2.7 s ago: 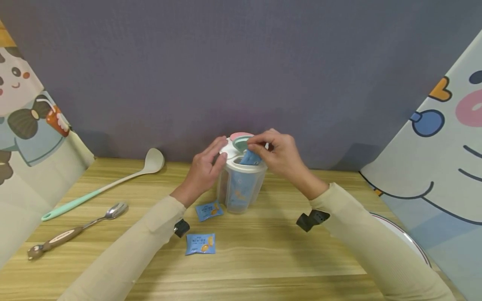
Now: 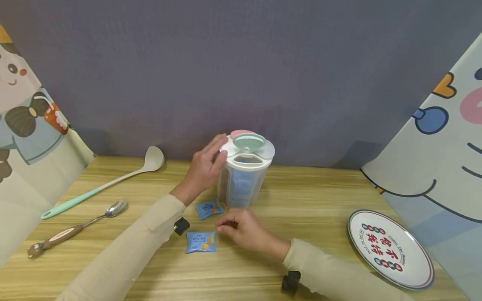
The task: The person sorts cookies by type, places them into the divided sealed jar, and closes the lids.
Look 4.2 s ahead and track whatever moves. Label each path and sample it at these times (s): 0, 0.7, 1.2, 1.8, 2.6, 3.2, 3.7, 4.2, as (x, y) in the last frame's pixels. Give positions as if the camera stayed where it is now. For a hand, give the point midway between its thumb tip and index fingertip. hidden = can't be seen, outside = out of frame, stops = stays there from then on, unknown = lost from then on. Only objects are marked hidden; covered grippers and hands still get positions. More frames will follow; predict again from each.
blue cookie packet: (201, 242) (201, 242) (200, 242) (201, 242) (205, 240) (223, 234) (245, 210) (259, 180)
right hand: (218, 230) (215, 240) (214, 240) (211, 242) (217, 240) (233, 230) (256, 205) (272, 172)

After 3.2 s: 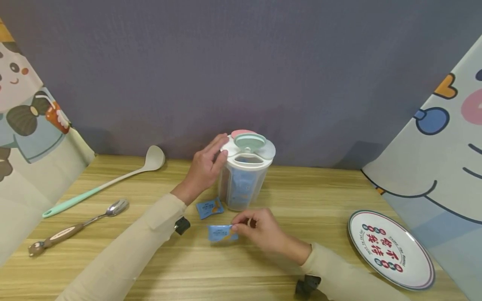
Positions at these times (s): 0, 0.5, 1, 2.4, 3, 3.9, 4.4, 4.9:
blue cookie packet: (223, 233) (245, 210) (260, 180) (257, 152) (248, 160) stops
right hand: (234, 230) (256, 205) (272, 172) (266, 140) (260, 142) (262, 158) (248, 181) (229, 209)

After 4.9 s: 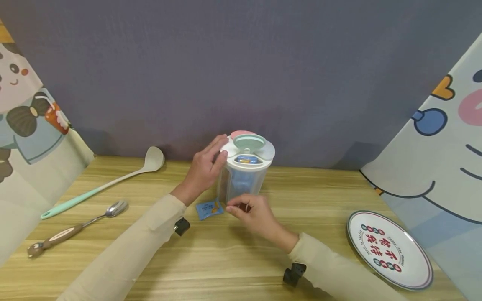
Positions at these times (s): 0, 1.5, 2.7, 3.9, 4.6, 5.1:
blue cookie packet: (210, 209) (209, 209) (219, 222) (229, 225) (252, 168) (254, 149)
right hand: (229, 209) (219, 220) (227, 231) (240, 220) (267, 163) (273, 141)

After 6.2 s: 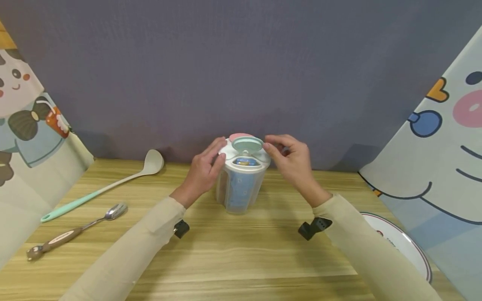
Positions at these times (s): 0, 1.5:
mint green jar lid flap: (248, 145) (243, 158)
right hand: (267, 143) (258, 159)

